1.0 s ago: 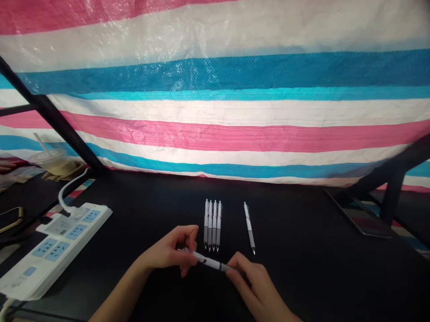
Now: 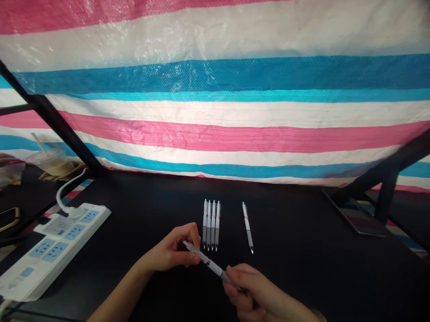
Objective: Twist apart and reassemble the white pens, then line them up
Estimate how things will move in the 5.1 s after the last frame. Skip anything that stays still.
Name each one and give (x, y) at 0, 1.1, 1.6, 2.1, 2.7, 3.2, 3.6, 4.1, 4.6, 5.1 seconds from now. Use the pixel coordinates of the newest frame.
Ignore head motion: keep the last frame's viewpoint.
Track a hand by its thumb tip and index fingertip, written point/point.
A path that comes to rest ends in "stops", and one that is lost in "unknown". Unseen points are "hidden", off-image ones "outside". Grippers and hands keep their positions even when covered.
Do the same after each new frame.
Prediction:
white pen with grey grip: (213, 267) (210, 249) (200, 242) (201, 245) (199, 244) (197, 236) (196, 235) (201, 219) stops
left hand: (201, 261)/(193, 251) (208, 241)/(208, 233) (201, 227)/(197, 204) (202, 226)/(194, 210) (201, 225)/(193, 210) (196, 218)/(188, 204) (196, 216)/(189, 203) (205, 208)/(201, 194) (203, 226)/(201, 217) (206, 236)/(205, 231)
right hand: (228, 262)/(233, 287) (225, 258)/(222, 278) (226, 255)/(212, 261) (225, 253)/(215, 266) (225, 253)/(216, 267) (224, 256)/(216, 268) (223, 261)/(217, 270) (224, 266)/(218, 269) (240, 241)/(244, 249) (248, 234)/(260, 249)

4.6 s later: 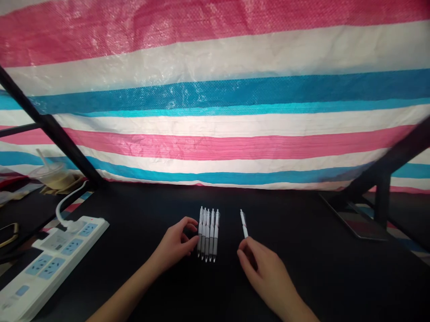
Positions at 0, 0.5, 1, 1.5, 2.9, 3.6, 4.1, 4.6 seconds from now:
white pen with grey grip: (246, 234) (247, 231) (213, 262) (212, 263) (213, 257) (212, 253) (212, 252) (211, 256)
left hand: (200, 236)/(199, 227) (203, 245)/(202, 241) (208, 259)/(208, 257) (202, 255)/(198, 259) (199, 251)/(195, 254) (195, 245)/(192, 250) (195, 244)/(191, 249) (200, 249)/(195, 253)
right hand: (238, 250)/(242, 258) (246, 242)/(258, 257) (235, 253)/(244, 288) (233, 254)/(230, 283) (237, 256)/(241, 261) (249, 249)/(253, 257) (247, 248)/(250, 257) (231, 257)/(229, 257)

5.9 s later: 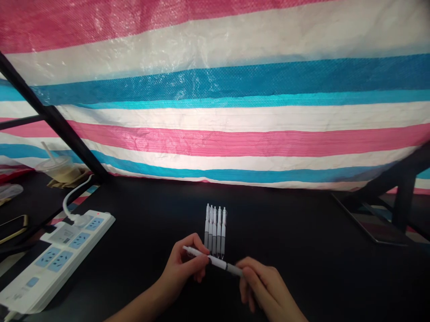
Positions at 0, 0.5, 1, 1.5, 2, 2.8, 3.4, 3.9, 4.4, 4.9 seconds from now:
white pen with grey grip: (217, 262) (218, 261) (215, 261) (205, 258) (204, 255) (203, 252) (201, 249) (199, 235) (203, 229) (226, 237)
left hand: (209, 253)/(205, 255) (209, 253)/(205, 255) (209, 255)/(211, 253) (201, 236)/(196, 220) (202, 235)/(197, 217) (200, 232)/(196, 215) (198, 227)/(194, 212) (199, 217)/(193, 199) (206, 222)/(204, 214) (227, 239)/(227, 230)
right hand: (238, 265)/(234, 275) (235, 268)/(239, 288) (230, 270)/(225, 292) (228, 279)/(221, 288) (228, 281)/(222, 291) (227, 281)/(222, 292) (229, 282)/(224, 288) (235, 266)/(229, 272) (243, 256)/(235, 254) (258, 233)/(252, 225)

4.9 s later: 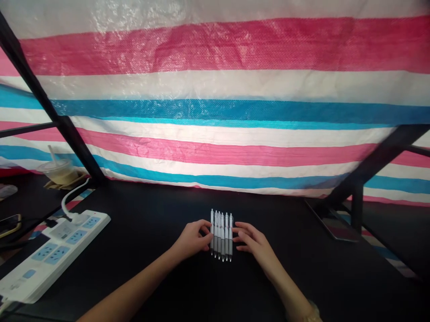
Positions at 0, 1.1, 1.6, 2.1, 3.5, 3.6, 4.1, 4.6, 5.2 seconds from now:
white pen with grey grip: (212, 234) (215, 233) (215, 233) (215, 233) (212, 246) (213, 249) (212, 252) (213, 250) (209, 238)
left hand: (212, 235)/(213, 228) (212, 241)/(219, 239) (212, 243)/(221, 241) (204, 228)/(210, 226) unknown

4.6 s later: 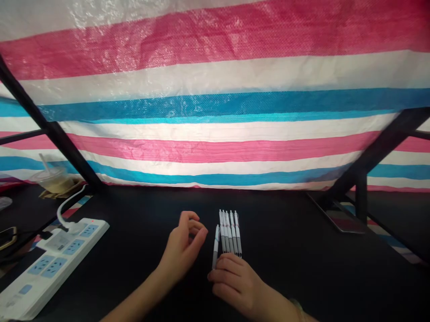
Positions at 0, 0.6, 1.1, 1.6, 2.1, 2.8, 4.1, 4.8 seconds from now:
white pen with grey grip: (215, 253) (211, 240) (215, 247) (215, 247) (215, 248) (215, 249) (208, 246) (210, 245)
left hand: (200, 232)/(199, 228) (212, 230)/(214, 227) (217, 239)/(217, 235) (215, 238)/(217, 234) (216, 238)/(217, 234) (217, 237)/(215, 234) (204, 219)/(201, 220) (209, 225)/(206, 226)
right hand: (215, 282)/(214, 294) (222, 254)/(219, 256) (213, 262)/(211, 276) (216, 265)/(212, 267) (217, 272)/(213, 268) (214, 278)/(220, 277) (212, 288)/(217, 282) (214, 277)/(219, 278)

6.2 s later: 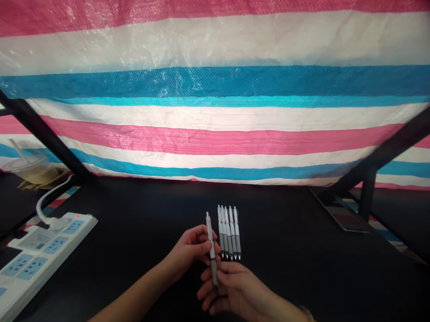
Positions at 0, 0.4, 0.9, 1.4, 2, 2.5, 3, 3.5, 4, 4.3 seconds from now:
white pen with grey grip: (212, 251) (212, 251) (213, 251) (212, 249) (211, 250) (209, 248) (208, 247) (208, 245) (208, 235) (211, 228)
left hand: (216, 242)/(216, 239) (216, 243)/(216, 239) (216, 242)/(215, 238) (215, 239)/(215, 235) (214, 241)/(208, 214) (212, 234)/(203, 210) (211, 233)/(203, 210) (210, 232)/(202, 210) (212, 224)/(203, 203) (214, 222)/(211, 200)
right hand: (215, 266)/(207, 278) (214, 268)/(207, 274) (211, 275)/(212, 281) (217, 260)/(203, 274) (221, 253)/(202, 274) (223, 249)/(201, 277) (224, 247)/(201, 277) (222, 252)/(201, 277) (231, 309)/(204, 304) (231, 295)/(214, 288)

